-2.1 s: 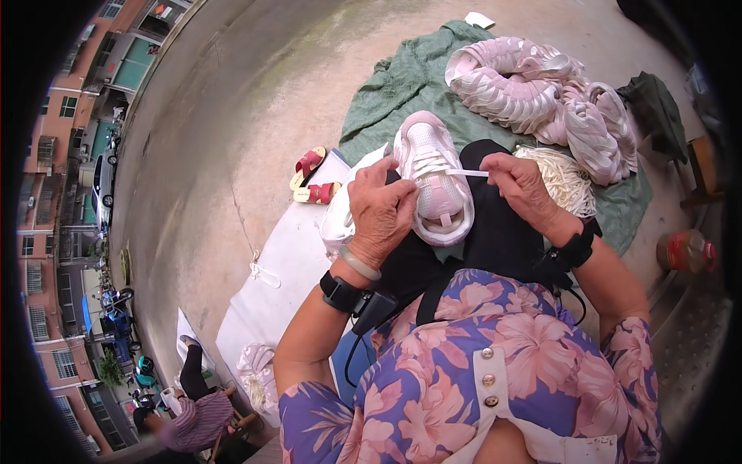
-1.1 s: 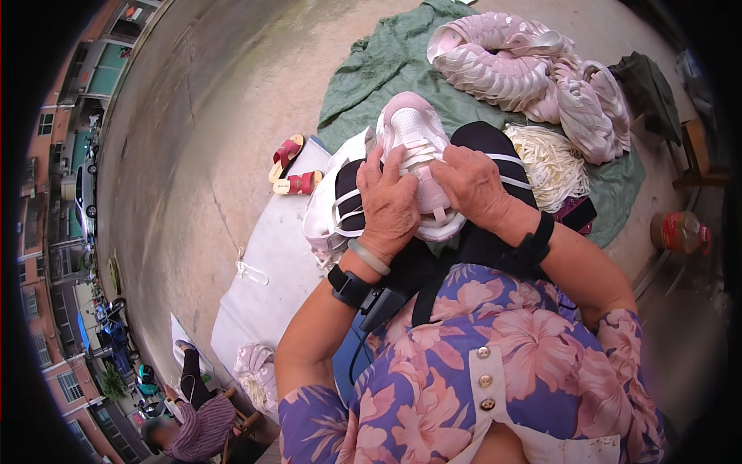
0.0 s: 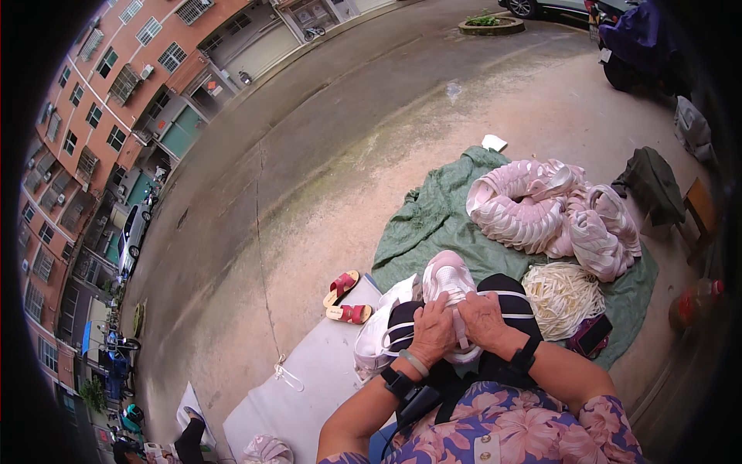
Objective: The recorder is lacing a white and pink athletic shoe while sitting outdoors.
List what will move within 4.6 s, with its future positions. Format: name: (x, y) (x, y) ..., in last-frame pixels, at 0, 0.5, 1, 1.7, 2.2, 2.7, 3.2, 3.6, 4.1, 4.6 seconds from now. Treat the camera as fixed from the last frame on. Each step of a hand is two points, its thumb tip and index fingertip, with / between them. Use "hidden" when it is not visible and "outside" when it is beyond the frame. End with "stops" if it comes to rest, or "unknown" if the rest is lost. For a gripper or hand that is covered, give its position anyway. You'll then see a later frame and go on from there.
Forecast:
left hand: (449, 323)/(449, 315) (436, 325)/(436, 316) (428, 316)/(427, 313) (442, 321)/(438, 310) (444, 327)/(442, 313) (447, 328)/(453, 313) (447, 323)/(451, 313) (447, 321)/(448, 310) (447, 319)/(448, 307) (453, 317)/(450, 309)
right hand: (464, 321)/(463, 315) (559, 297)/(559, 295) (464, 315)/(465, 311) (539, 287)/(542, 286) (479, 311)/(476, 304) (476, 319)/(474, 310) stops

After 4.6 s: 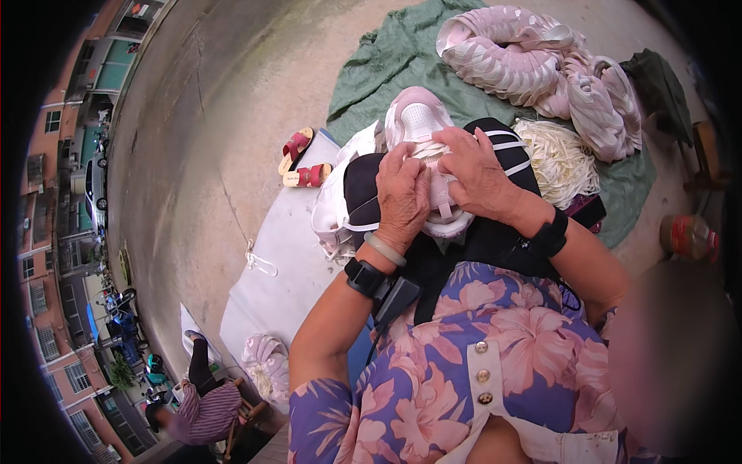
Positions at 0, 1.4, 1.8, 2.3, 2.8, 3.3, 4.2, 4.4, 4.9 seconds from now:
flat white shoelace: (429, 152) (458, 144) (448, 137) (452, 162) (430, 166) stops
left hand: (428, 177)/(423, 167) (449, 155)/(446, 142) (436, 144)/(435, 141) (432, 152)/(431, 146) (383, 189)/(382, 178) (277, 218)/(278, 216) (229, 276)/(228, 275) (223, 269)/(234, 275) (398, 179)/(400, 191)
right hand: (452, 180)/(450, 172) (474, 151)/(477, 133) (460, 166)/(456, 153) (493, 198)/(498, 190) (562, 181)/(562, 163) (482, 174)/(481, 170) (623, 149)/(619, 139) (638, 108)/(637, 104) (472, 176)/(471, 183)

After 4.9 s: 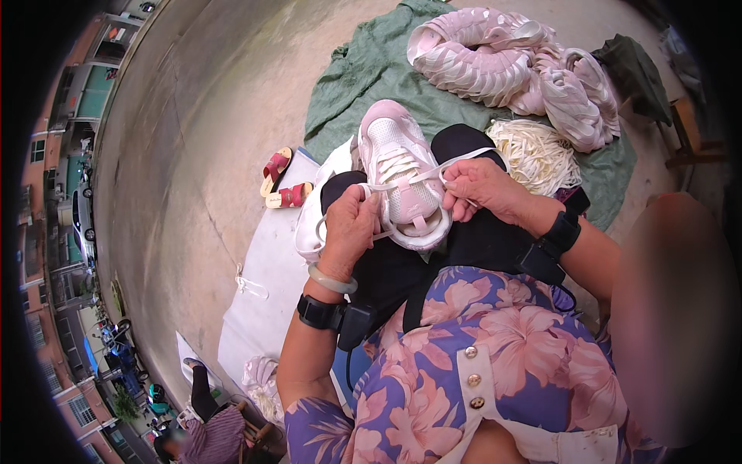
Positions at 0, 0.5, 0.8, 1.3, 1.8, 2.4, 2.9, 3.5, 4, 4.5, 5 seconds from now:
flat white shoelace: (401, 179) (404, 176) (405, 177) (405, 176) (404, 175) (405, 169) (386, 177) (404, 175) (408, 179) (405, 178) (422, 165)
left hand: (376, 193)/(379, 205) (364, 198)/(369, 206) (358, 190)/(366, 191) (371, 194)/(374, 209) (373, 188)/(380, 197) (398, 198)/(372, 187) (392, 207)/(385, 184) (387, 207)/(384, 187) (379, 198)/(368, 186) (364, 184)/(370, 187) (419, 191)/(416, 180)
right hand: (448, 183)/(448, 190) (449, 155)/(451, 176) (442, 161)/(443, 170) (437, 164)/(439, 172) (431, 179)/(443, 177) (426, 195)/(426, 189) (400, 192)/(405, 191) (440, 209)/(440, 209) (530, 218)/(535, 206) (461, 212)/(463, 192) (433, 199)/(435, 174)

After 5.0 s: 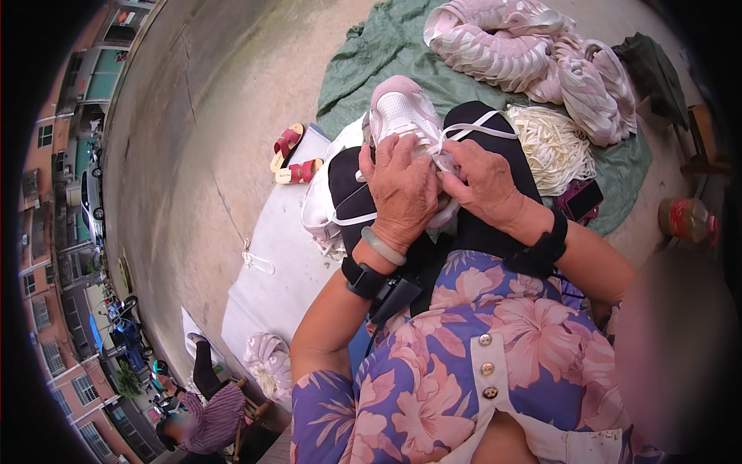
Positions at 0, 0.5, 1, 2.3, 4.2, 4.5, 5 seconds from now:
flat white shoelace: (437, 142) (441, 136) (444, 139) (418, 156) stops
left hand: (432, 168)/(430, 157) (430, 162)/(431, 151) (428, 169)/(429, 165) (388, 183)/(371, 166) (379, 185)/(391, 203) (387, 184)/(394, 195) (365, 178)/(375, 193)
right hand: (447, 177)/(450, 152) (444, 170)/(441, 152) (451, 170)/(448, 145) (479, 181)/(491, 179) (470, 156)/(473, 169) (465, 148)/(463, 155) (453, 159)/(460, 160)

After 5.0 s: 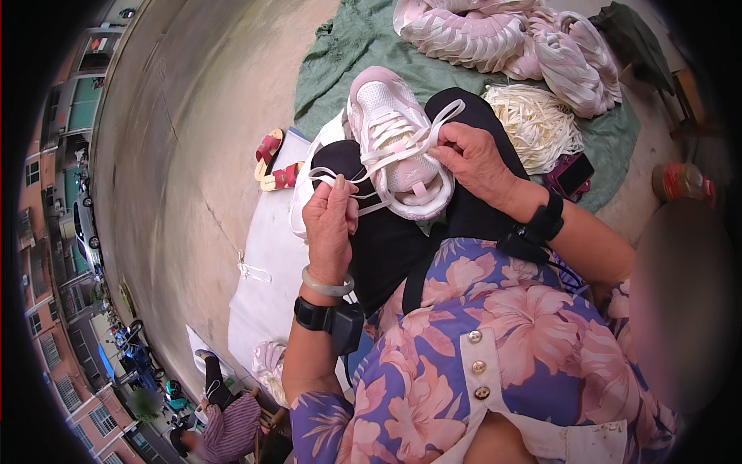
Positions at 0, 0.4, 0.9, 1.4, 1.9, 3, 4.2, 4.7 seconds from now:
flat white shoelace: (397, 148) (380, 160) (371, 163) (375, 155) (379, 154) (395, 154) (373, 158) (373, 158)
left hand: (342, 179)/(354, 193) (350, 173)/(365, 182) (376, 182)/(384, 181) (372, 165)/(378, 176) (376, 165)/(377, 175) (419, 172)/(422, 162) (290, 219)/(294, 221) (308, 221)/(312, 224)
right hand: (431, 148)/(439, 149) (411, 186)/(418, 192) (401, 179)/(407, 193) (407, 176)/(408, 188) (401, 175)/(395, 181) (446, 174)/(455, 165) (471, 134)/(457, 131) (476, 133)/(465, 125)

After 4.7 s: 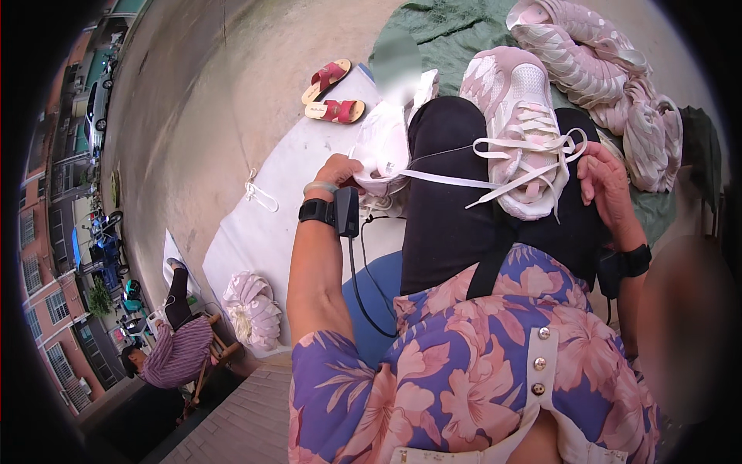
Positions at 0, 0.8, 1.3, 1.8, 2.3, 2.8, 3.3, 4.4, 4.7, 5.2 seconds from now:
white and pink shoe upper: (524, 139) (504, 124) (507, 125) hidden hidden hidden hidden hidden hidden hidden
white and pink shoe upper: (383, 145) (387, 116) (403, 140) (506, 147) (517, 149) (525, 163) (520, 180) (539, 189) stops
flat white shoelace: hidden hidden hidden hidden hidden hidden hidden (580, 173) (618, 146) (633, 166)
left hand: (362, 163)/(361, 168) (351, 169)/(353, 158) (417, 230)/(382, 198) (516, 235)/(533, 216) (501, 190)/(500, 158) (496, 198)/(490, 164) (486, 211)/(466, 174) (486, 177)/(477, 154) (597, 179)/(603, 133) (503, 185)/(489, 192)
right hand: (587, 159)/(576, 145) (536, 150)/(538, 142) (539, 158)/(541, 150) (562, 163)/(552, 156) (543, 189)/(559, 167) (544, 209)/(554, 181) (579, 184)/(576, 184) (588, 186)/(588, 194) (623, 159)/(617, 160) (692, 159)/(690, 155)

